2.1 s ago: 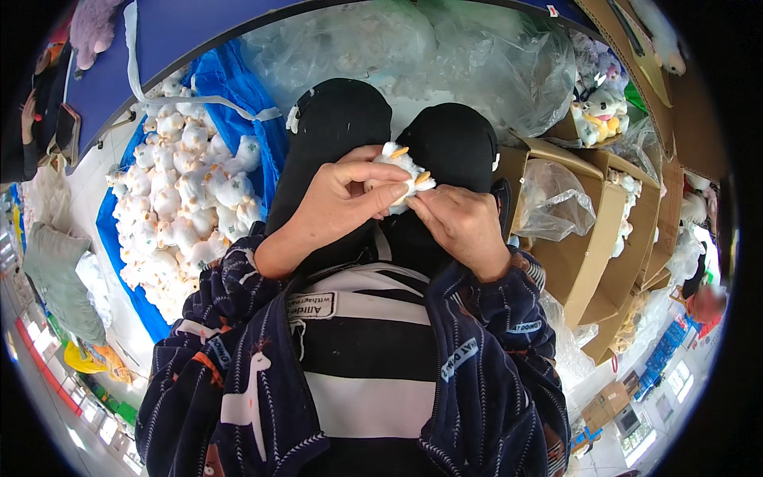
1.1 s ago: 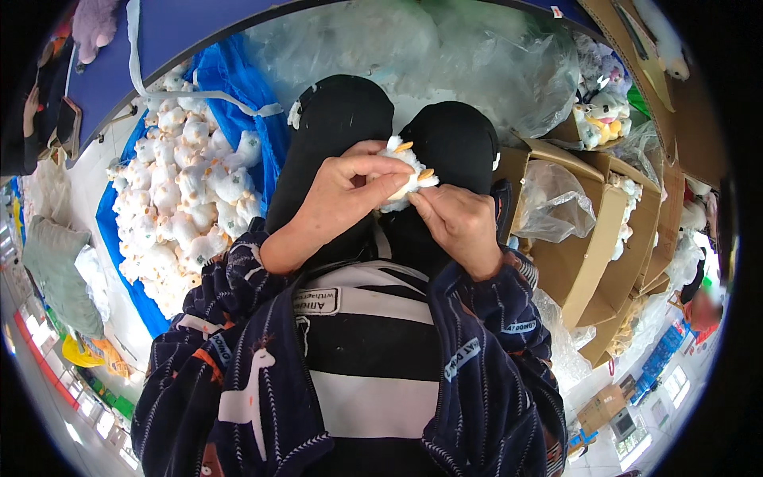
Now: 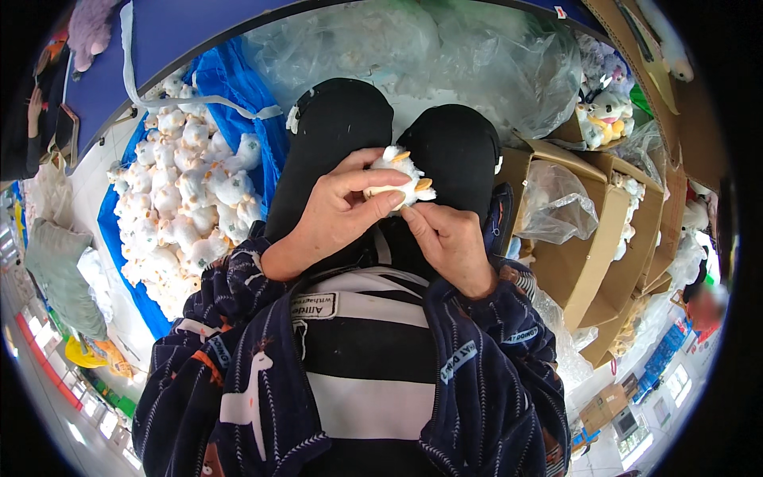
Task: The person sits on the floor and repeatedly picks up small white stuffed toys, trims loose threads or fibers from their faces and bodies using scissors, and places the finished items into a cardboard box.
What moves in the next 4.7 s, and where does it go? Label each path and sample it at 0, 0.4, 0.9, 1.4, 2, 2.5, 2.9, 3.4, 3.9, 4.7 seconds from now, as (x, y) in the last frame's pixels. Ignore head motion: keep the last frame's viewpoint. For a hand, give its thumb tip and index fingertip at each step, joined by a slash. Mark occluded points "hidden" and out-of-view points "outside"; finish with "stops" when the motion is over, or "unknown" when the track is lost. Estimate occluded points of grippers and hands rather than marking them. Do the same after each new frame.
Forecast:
left hand: (394, 200)/(403, 182) (396, 196)/(405, 179) (391, 184)/(401, 169) (388, 177)/(401, 166) (387, 174)/(403, 163) (389, 174)/(402, 161) (392, 179)/(404, 164) (387, 179)/(401, 162) (393, 187)/(404, 167) (367, 175)/(385, 155)
right hand: (408, 216)/(412, 216) (408, 211)/(409, 210) (411, 213)/(413, 217) (403, 204)/(397, 210) (403, 203)/(398, 207) (403, 202)/(397, 210) (400, 204)/(398, 211) (402, 203)/(399, 209) (401, 207)/(399, 213) (408, 192)/(417, 169)

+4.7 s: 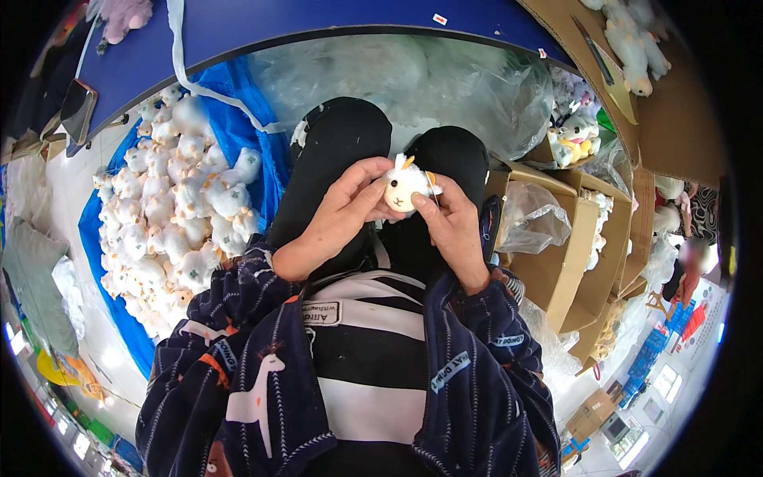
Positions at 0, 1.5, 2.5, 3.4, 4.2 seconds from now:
white plush alpaca toy: (405, 188) (402, 157) (411, 160) (427, 154) (433, 158)
black thread snips: (597, 57) (597, 57) (597, 57) (618, 32) (460, 150)
left hand: (381, 182)/(394, 166) (406, 189)/(393, 143) (414, 176)/(411, 141) (430, 159)/(434, 141) (440, 163)/(434, 144)
right hand: (415, 199)/(419, 181) (431, 196)/(436, 191) (486, 168)/(494, 167) (607, 54)/(613, 37) (485, 173)/(480, 138)

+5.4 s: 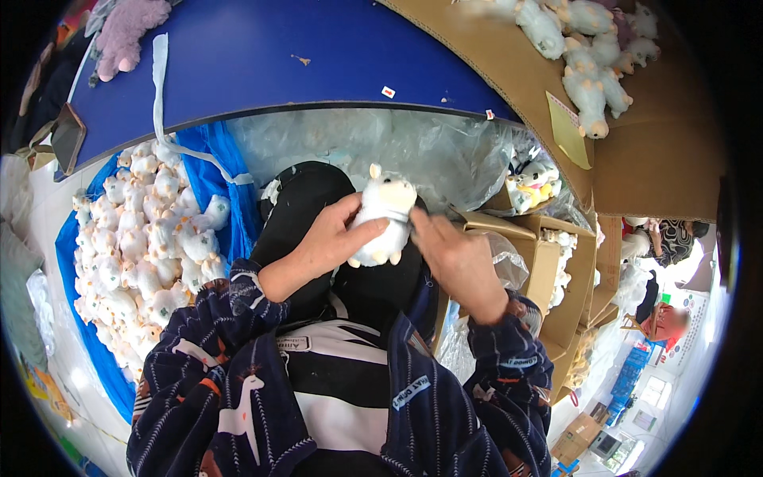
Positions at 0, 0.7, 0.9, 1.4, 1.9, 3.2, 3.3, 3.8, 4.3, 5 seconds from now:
white plush alpaca toy: (383, 218) (365, 207) (364, 212) (369, 214) (361, 199) (360, 201) (364, 203) (351, 191) (343, 197) (344, 187)
black thread snips: (411, 222) (546, 93) stops
long metal needle: hidden hidden hidden hidden hidden (401, 236) (401, 220) (397, 224) (404, 226) (407, 226)
left hand: (384, 227)/(386, 204) (357, 234)/(352, 187) (360, 236)/(354, 188) (366, 236)/(360, 190) (350, 209)/(355, 171) (347, 234)/(345, 196) (356, 245)/(362, 210) (343, 231)/(329, 172) (341, 224)/(322, 175) (348, 232)/(318, 175)
right hand: (426, 244)/(422, 212) (391, 229)/(406, 195) (368, 231)/(388, 204) (372, 219)/(385, 204) (386, 249)/(401, 226) (373, 240)/(376, 242) (375, 236)/(377, 240) (365, 243)/(373, 244) (372, 241)/(371, 241) (365, 248)/(372, 244)

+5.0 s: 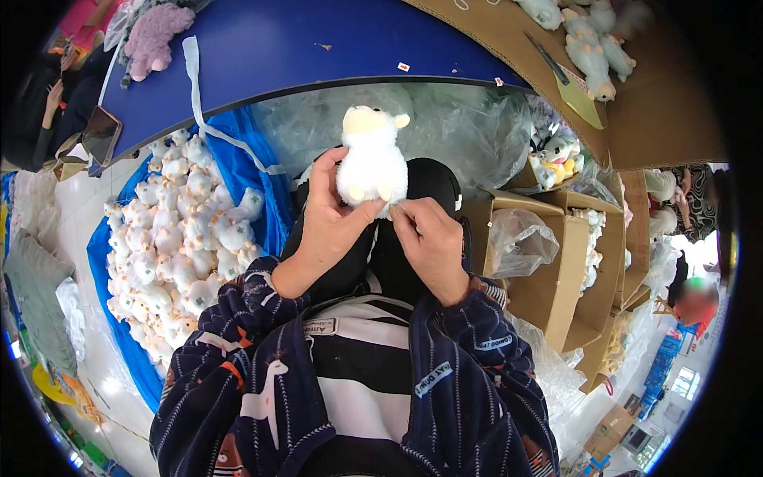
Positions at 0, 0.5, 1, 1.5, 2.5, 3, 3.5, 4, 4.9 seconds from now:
white plush alpaca toy: outside outside outside outside outside outside (410, 94) (398, 193) (399, 180)
long metal needle: (434, 190) (436, 189) hidden hidden (569, 168) hidden hidden hidden hidden
left hand: (379, 197)/(347, 149) (373, 191)/(357, 154) (350, 154)/(376, 141) (370, 171)/(372, 148) (384, 181)/(387, 173) (393, 185)/(397, 180) (396, 180)/(384, 119) (390, 216)/(388, 170) (404, 194)/(398, 158)
right hand: (395, 214)/(402, 210) (416, 205)/(409, 214) (405, 212)/(398, 211) (389, 206)/(378, 212) (554, 165)/(552, 157) outside (454, 139)/(446, 132) (423, 208)/(428, 227) (405, 191)/(420, 169)

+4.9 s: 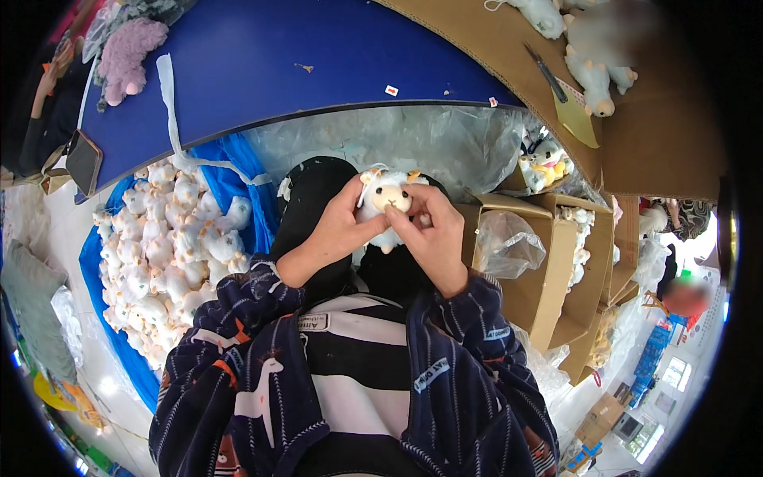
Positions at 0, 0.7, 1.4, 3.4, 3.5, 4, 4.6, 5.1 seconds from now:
white plush alpaca toy: (385, 205) (383, 201) (380, 198) (381, 209) (380, 210) (352, 205) hidden hidden
white plush alpaca toy: (591, 81) (591, 81) (591, 81) (591, 81) (591, 81) (591, 81) (591, 81) (548, 51)
left hand: (391, 217)/(385, 177) (386, 191)/(382, 170) (377, 165)/(376, 162) (375, 226)/(386, 188) (373, 220)/(381, 184) (332, 178)/(334, 174) (159, 243)/(141, 222) (284, 208)/(303, 190)
right hand: (391, 214)/(407, 191) (410, 196)/(415, 180) (420, 212)/(420, 203) (394, 220)/(398, 198) (393, 220)/(396, 199) (363, 236)/(377, 216) (535, 78)/(549, 64) (553, 91)/(580, 50)

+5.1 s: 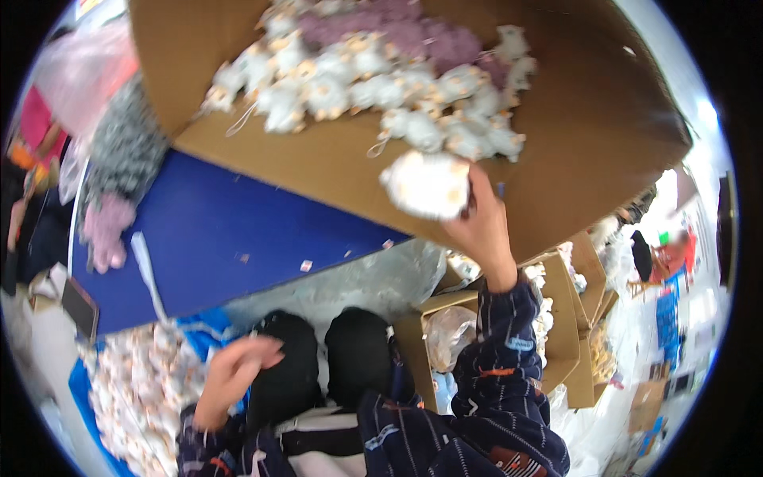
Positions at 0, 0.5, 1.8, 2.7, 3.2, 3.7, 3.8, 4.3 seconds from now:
white plush alpaca toy: (427, 185) (337, 344) (324, 344) (316, 333) (317, 336) (325, 321) (324, 315) (334, 307)
long metal needle: hidden hidden (347, 354) (343, 356) (357, 320) (367, 315) (367, 309) hidden
left hand: (254, 359)/(266, 344) (330, 384)/(330, 339) (326, 359)/(315, 332) (308, 322)/(310, 312) (315, 344)/(306, 314) (302, 338)/(287, 306) (303, 346)/(281, 306) (253, 324)/(254, 308)
right hand: (438, 217)/(454, 170) (353, 356)/(354, 323) (333, 357)/(337, 337) (335, 356)/(336, 343) (336, 332)/(337, 327) (350, 330)/(347, 330) (357, 322)/(352, 327) (374, 318)/(366, 321)

